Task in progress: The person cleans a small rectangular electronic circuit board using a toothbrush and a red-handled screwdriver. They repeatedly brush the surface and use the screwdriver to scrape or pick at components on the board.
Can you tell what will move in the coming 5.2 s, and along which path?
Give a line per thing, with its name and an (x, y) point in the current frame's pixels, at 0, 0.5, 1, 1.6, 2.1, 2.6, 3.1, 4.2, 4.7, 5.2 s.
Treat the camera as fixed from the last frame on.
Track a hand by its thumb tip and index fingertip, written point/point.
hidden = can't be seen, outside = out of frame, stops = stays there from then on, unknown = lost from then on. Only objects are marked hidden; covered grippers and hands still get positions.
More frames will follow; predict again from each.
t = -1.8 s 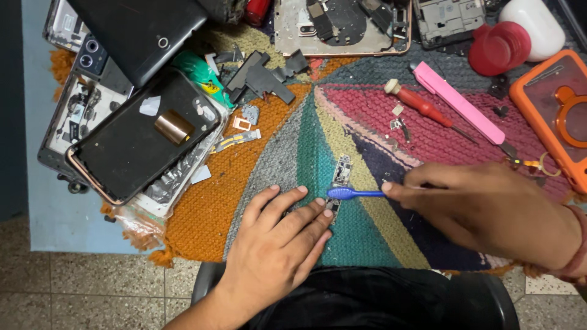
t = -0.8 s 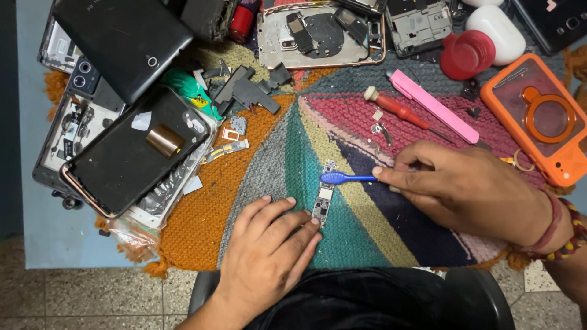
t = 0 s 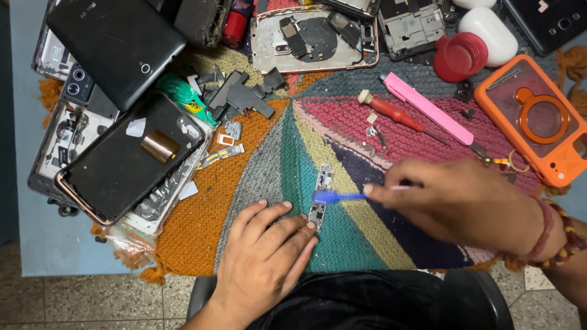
blue and pink toothbrush: (393, 189) (368, 195) (365, 199) (392, 197) (397, 190) (374, 177) (369, 196) (375, 173) (371, 177) (366, 197)
right hand: (401, 206)/(369, 193) (406, 207)/(369, 196) (403, 210)/(365, 198) (400, 218)/(367, 207) (404, 208)/(371, 197) (408, 196)/(374, 177) (406, 204)/(370, 191) (404, 193)/(371, 175) (402, 195)/(372, 180) (407, 205)/(367, 192)

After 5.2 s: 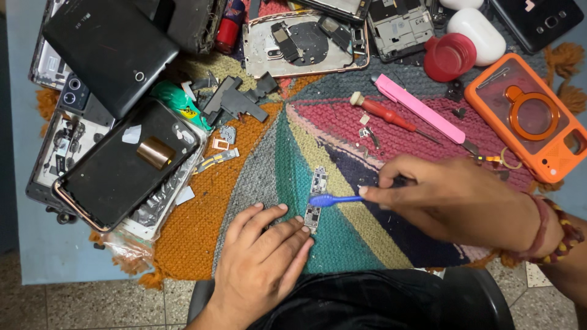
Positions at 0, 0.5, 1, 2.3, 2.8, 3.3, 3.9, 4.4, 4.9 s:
blue and pink toothbrush: (360, 198) (362, 190) (366, 181) (367, 180) (366, 179) (365, 192) (365, 190) (367, 180) (368, 177)
right hand: (401, 205)/(360, 193) (395, 203)/(362, 190) (396, 199)/(362, 186) (397, 193)/(366, 178) (394, 196)/(364, 176) (401, 201)/(365, 187) stops

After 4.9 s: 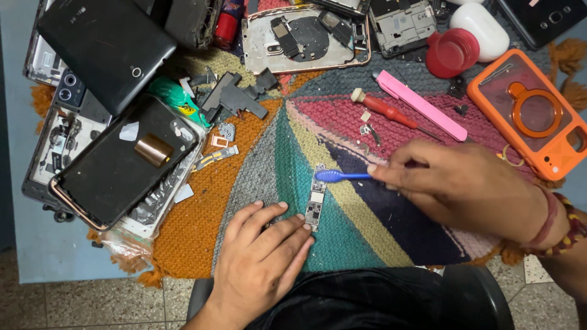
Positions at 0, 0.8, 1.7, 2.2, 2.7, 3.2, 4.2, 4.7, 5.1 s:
blue and pink toothbrush: (369, 176) (366, 183) (375, 190) (403, 185) (408, 179) (401, 179) (408, 180) (399, 181) (381, 155)
small narrow circuit board: (316, 196) (316, 198) (320, 213) stops
left hand: (308, 244)/(308, 231) (326, 240)/(304, 206) (314, 231)/(312, 208) (303, 233)/(298, 207) (300, 232)/(296, 206) (292, 232)/(292, 212) stops
right hand: (401, 197)/(365, 183) (391, 197)/(367, 180) (402, 196)/(372, 186) (420, 199)/(385, 190) (433, 198)/(396, 185) (422, 199)/(383, 185) (420, 204)/(382, 187) (410, 201)/(378, 189) (401, 165)/(380, 152)

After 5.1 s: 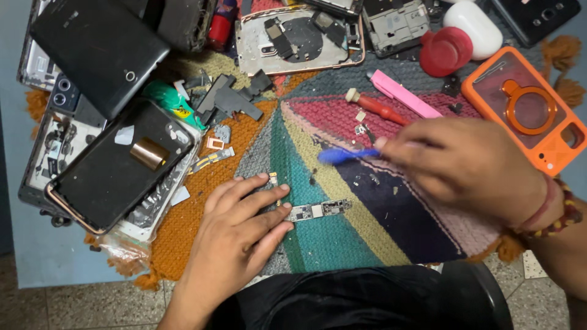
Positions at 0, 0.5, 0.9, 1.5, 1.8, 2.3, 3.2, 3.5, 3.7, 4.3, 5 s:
blue and pink toothbrush: (378, 152) (421, 93) stops
small narrow circuit board: (316, 211) (316, 208) (314, 209) (312, 201) stops
red-handled screwdriver: (387, 113) (387, 113) (387, 113) (455, 160) (422, 189) (415, 187) stops
right hand: (398, 162)/(376, 150) (431, 108)/(433, 89) (412, 120)/(416, 100) (405, 172)/(417, 165) (385, 200)/(392, 198) (378, 201)/(391, 199) (374, 198)/(391, 196) (374, 199)/(390, 197) (375, 200)/(390, 197) (379, 204)/(393, 200) (377, 204)/(393, 201)

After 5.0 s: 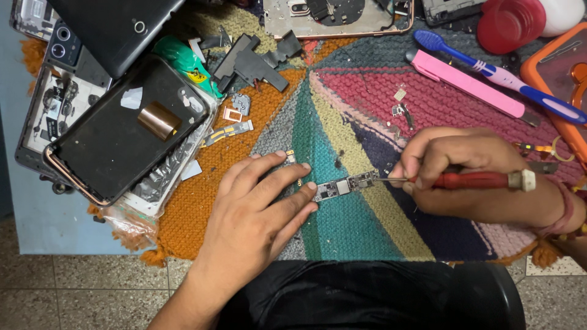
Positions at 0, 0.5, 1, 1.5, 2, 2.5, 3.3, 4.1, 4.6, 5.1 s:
red-handled screwdriver: (459, 181) (457, 179) (457, 180) (457, 179) (456, 178) (462, 175) (428, 189) stops
right hand: (414, 198)/(435, 198) (411, 193)/(433, 194) (413, 196)/(434, 196) (410, 196)/(430, 195) (410, 187)/(425, 186) (412, 179)/(424, 171) (386, 189)/(393, 176) (386, 186)/(393, 176) (386, 188)/(393, 178) (386, 189)/(391, 180)

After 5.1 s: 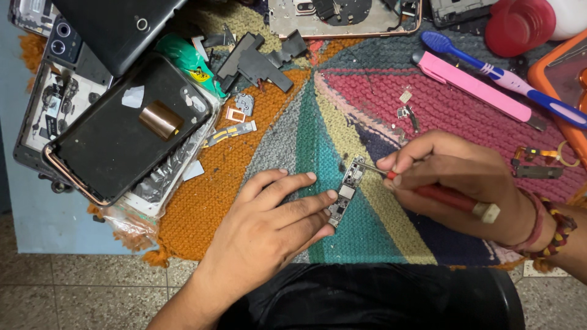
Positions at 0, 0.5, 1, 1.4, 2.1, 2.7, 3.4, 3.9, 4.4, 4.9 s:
red-handled screwdriver: (433, 192) (433, 193) (430, 190) (430, 187) (431, 190) (429, 191) (428, 201) (423, 201) (422, 199) (419, 208)
right hand: (391, 190)/(396, 181) (390, 190)/(395, 180) (389, 189)/(397, 180) (389, 186)/(398, 180) (389, 189)/(395, 180) (387, 187)/(397, 181) (387, 199)/(390, 188) (382, 200)/(387, 190) (384, 196)/(388, 188) (381, 208)/(385, 197)

